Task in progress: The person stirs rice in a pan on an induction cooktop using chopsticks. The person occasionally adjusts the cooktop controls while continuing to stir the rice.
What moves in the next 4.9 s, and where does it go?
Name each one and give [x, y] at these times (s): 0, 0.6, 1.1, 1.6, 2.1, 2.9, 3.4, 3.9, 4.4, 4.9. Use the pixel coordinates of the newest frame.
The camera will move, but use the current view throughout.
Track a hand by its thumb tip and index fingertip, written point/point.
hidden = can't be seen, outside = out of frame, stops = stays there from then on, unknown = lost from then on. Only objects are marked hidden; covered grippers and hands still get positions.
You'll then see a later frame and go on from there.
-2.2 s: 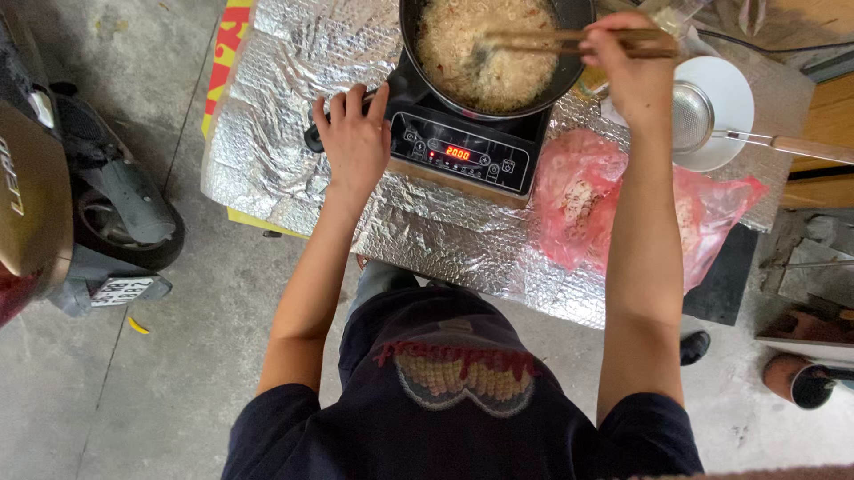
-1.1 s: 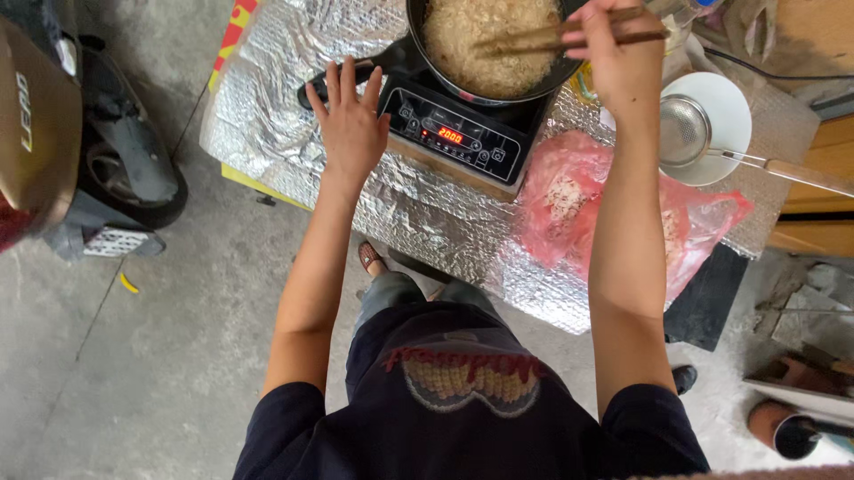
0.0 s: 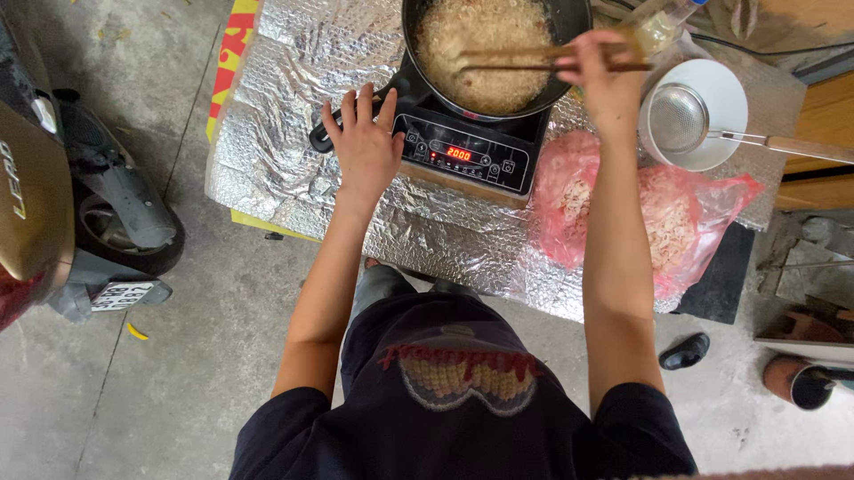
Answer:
pair of long wooden chopsticks: [555, 60] [591, 55] [573, 55] [603, 46] [553, 67] [573, 31] [534, 38] [580, 55] [588, 59] [585, 67]
left hand: [401, 135]/[391, 90] [400, 133]/[392, 89] [396, 133]/[391, 89] [395, 131]/[392, 86] [394, 131]/[391, 88] [386, 120]/[399, 91] [395, 123]/[387, 86] [395, 117]/[392, 88] [398, 121]/[396, 89] [395, 125]/[392, 89]
right hand: [587, 37]/[586, 37] [628, 38]/[623, 41] [603, 30]/[598, 32] [641, 26]/[636, 31] [576, 55]/[566, 56] [612, 13]/[606, 16] [558, 24]/[553, 26] [598, 41]/[597, 40] [614, 49]/[611, 51] [612, 59]/[613, 59]

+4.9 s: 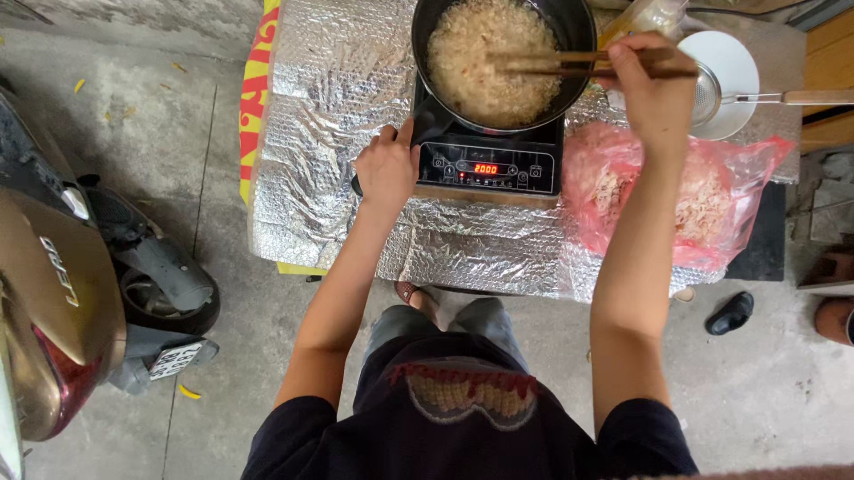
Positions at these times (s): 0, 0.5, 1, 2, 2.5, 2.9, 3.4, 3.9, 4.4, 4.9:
pair of long wooden chopsticks: [590, 63] [621, 39] [574, 76] [547, 87] [606, 67] [623, 71] [616, 84] [528, 99] [592, 43] [562, 22]
right hand: [615, 51]/[615, 51] [630, 25]/[628, 25] [593, 44]/[590, 46] [573, 69]/[569, 67] [618, 61]/[616, 59] [634, 55]/[634, 59] [625, 61]/[624, 64] [545, 90]/[544, 89] [603, 41]/[606, 37] [566, 20]/[566, 14]

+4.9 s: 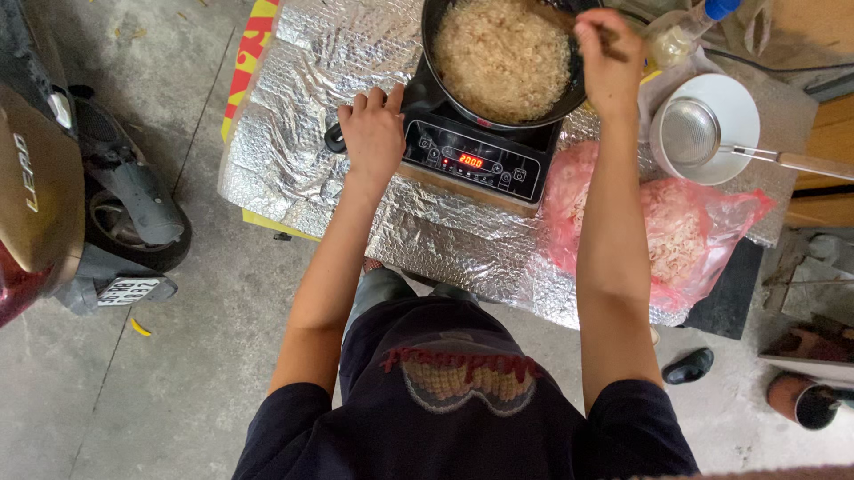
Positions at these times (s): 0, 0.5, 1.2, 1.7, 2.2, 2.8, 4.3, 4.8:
pair of long wooden chopsticks: [576, 27] [558, 68] [603, 78] [635, 75] [558, 103] [601, 57] [561, 88] [601, 73]
right hand: [580, 25]/[581, 19] [585, 49]/[580, 53] [646, 54]/[639, 60] [656, 65]/[654, 68] [586, 87]/[581, 88] [619, 57]/[614, 59] [589, 73]/[584, 74] [610, 70]/[610, 69]

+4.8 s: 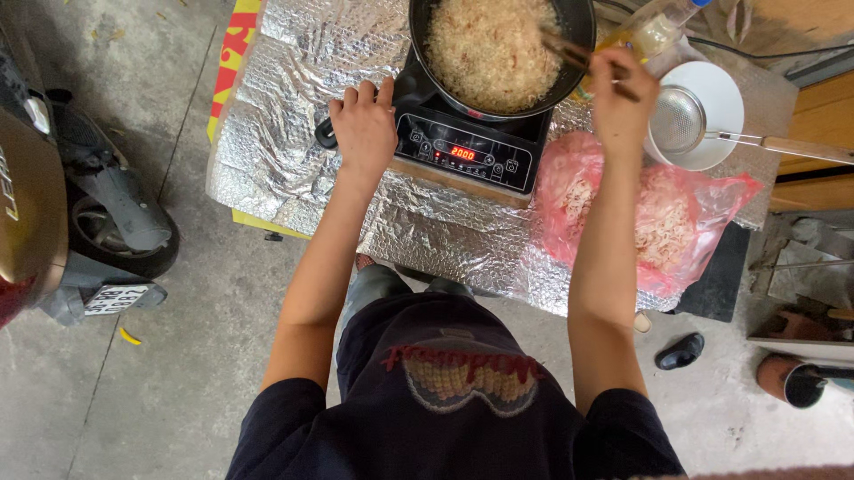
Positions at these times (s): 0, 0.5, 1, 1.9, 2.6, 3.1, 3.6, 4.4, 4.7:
pair of long wooden chopsticks: [588, 61] [591, 68] [605, 64] [609, 64] [577, 62] [578, 46] [566, 18] [619, 19] [578, 49]
right hand: [598, 58]/[598, 56] [617, 42]/[617, 44] [612, 54]/[612, 56] [626, 56]/[621, 60] [608, 66]/[606, 63] [615, 39]/[611, 37] outside/[596, 0] [641, 1]/[636, 9] [606, 34]/[601, 34]

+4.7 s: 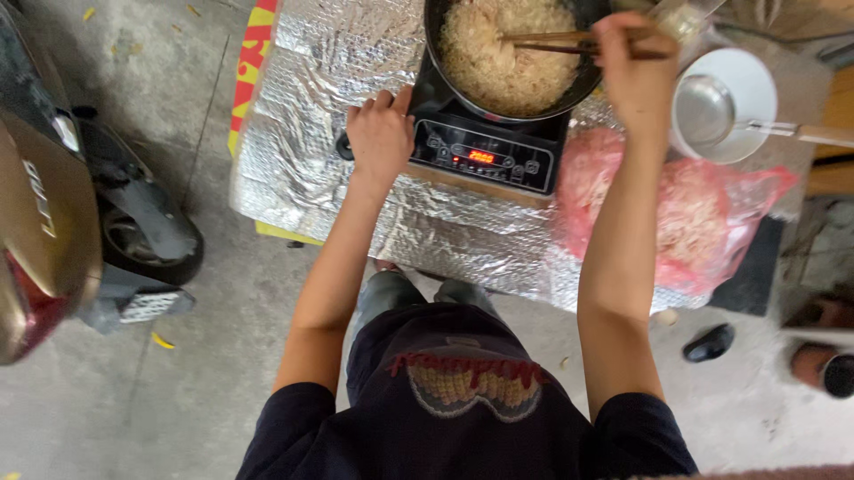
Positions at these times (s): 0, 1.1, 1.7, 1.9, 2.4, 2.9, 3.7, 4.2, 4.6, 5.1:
pair of long wooden chopsticks: [584, 43] [562, 70] [590, 26] [563, 41] [546, 58] [590, 50] [606, 52] [602, 56] [583, 57] [589, 50]
left hand: [408, 118]/[405, 88] [409, 124]/[405, 89] [397, 117]/[387, 88] stops
right hand: [614, 26]/[608, 26] [578, 60]/[578, 60] [605, 17]/[602, 19] [574, 34]/[574, 31] [563, 43]/[561, 43] [603, 25]/[604, 32] [611, 25]/[614, 36] [630, 33]/[627, 39] [600, 46]/[598, 48] [614, 41]/[611, 44]

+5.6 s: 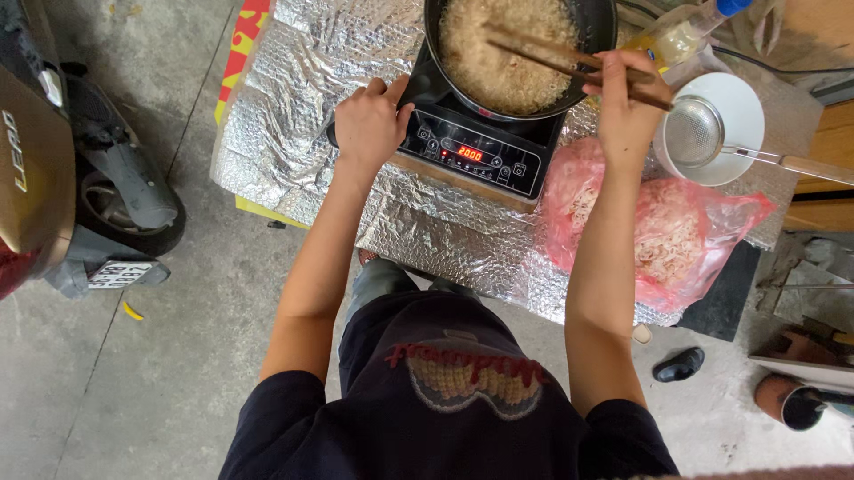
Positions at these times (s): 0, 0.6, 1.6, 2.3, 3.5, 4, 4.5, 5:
pair of long wooden chopsticks: [579, 65] [610, 16] [616, 58] [635, 43] [599, 63] [617, 52] [583, 30] outside
right hand: [604, 61]/[599, 58] [622, 11]/[620, 11] [630, 50]/[628, 52] [652, 39]/[650, 37] [627, 55]/[623, 57] [650, 46]/[645, 50] [612, 28]/[607, 26] outside

